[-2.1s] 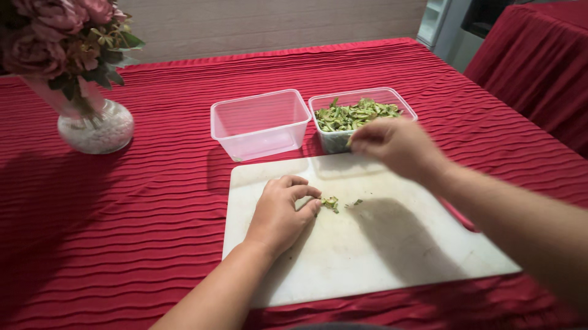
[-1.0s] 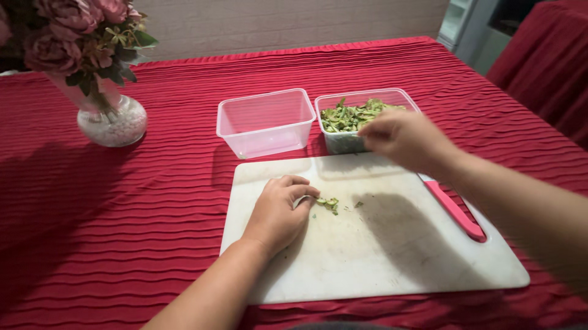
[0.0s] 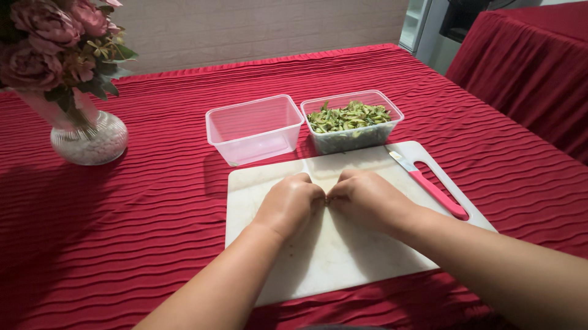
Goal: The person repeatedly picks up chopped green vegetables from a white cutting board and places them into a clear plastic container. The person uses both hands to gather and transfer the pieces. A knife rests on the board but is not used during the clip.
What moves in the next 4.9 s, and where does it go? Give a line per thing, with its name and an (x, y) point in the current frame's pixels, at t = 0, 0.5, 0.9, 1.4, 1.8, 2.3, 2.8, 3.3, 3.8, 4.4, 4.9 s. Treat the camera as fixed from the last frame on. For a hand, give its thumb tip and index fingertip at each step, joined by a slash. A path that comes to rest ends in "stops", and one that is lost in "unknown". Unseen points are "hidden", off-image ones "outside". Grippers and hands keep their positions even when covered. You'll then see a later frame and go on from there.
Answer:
small bunch of chopped green vegetables: (326, 199) (357, 169) (355, 146) (353, 119) hidden hidden hidden hidden hidden hidden hidden
left hand: (314, 203)/(319, 201) (329, 179)/(330, 179) (338, 122)/(338, 124) (339, 127)/(347, 120) (341, 128)/(345, 119) (319, 196)/(311, 178) (306, 227)/(306, 194) (278, 208)/(274, 185) (313, 232)/(319, 211) (316, 214)/(316, 195) (309, 200)/(309, 180)
right hand: (334, 204)/(327, 199) (363, 169)/(362, 168) (373, 121)/(374, 118) (362, 118)/(358, 115) (366, 116)/(360, 112) (344, 183)/(343, 160) (340, 229)/(323, 204) (302, 285)/(281, 250) (349, 208)/(336, 188) (338, 214)/(335, 210) (365, 122)/(361, 120)

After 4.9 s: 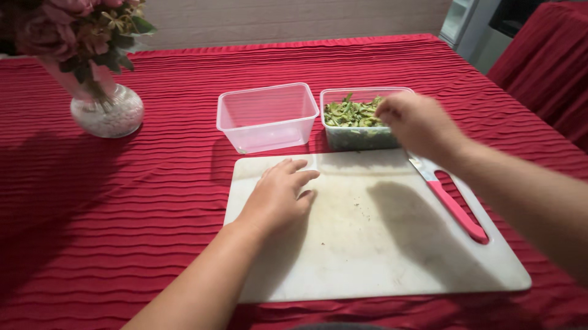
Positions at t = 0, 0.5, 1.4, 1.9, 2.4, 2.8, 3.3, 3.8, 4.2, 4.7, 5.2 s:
left hand: (312, 194)/(315, 173) (287, 135)/(294, 113) (275, 161)/(278, 148) (237, 282)/(255, 214) (275, 242)/(271, 200) (291, 233)/(288, 195) (333, 205)/(325, 169) (342, 192)/(345, 187) (333, 192)/(329, 193) (330, 170)/(331, 166) (317, 167)/(323, 145)
right hand: (383, 117)/(379, 114) (383, 120)/(376, 113) (367, 167)/(358, 156) (311, 231)/(309, 201) (337, 224)/(329, 197) (347, 181)/(349, 160) (363, 206)/(345, 187) (378, 187)/(357, 160) (357, 184)/(344, 161) (373, 179)/(363, 175) (393, 115)/(382, 109)

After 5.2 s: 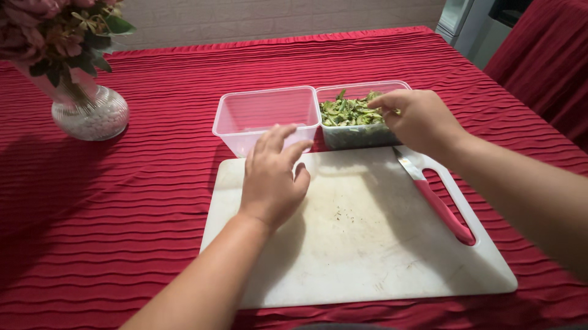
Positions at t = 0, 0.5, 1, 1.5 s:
small knife with pink handle: (433, 197) (429, 199) (391, 215) (336, 239)
left hand: (303, 167)/(308, 144) (307, 181)/(312, 158) (292, 199)/(287, 169) (287, 210)/(282, 182)
right hand: (380, 112)/(369, 106) (409, 195)/(411, 166) (381, 207)/(388, 173) (329, 221)/(338, 193)

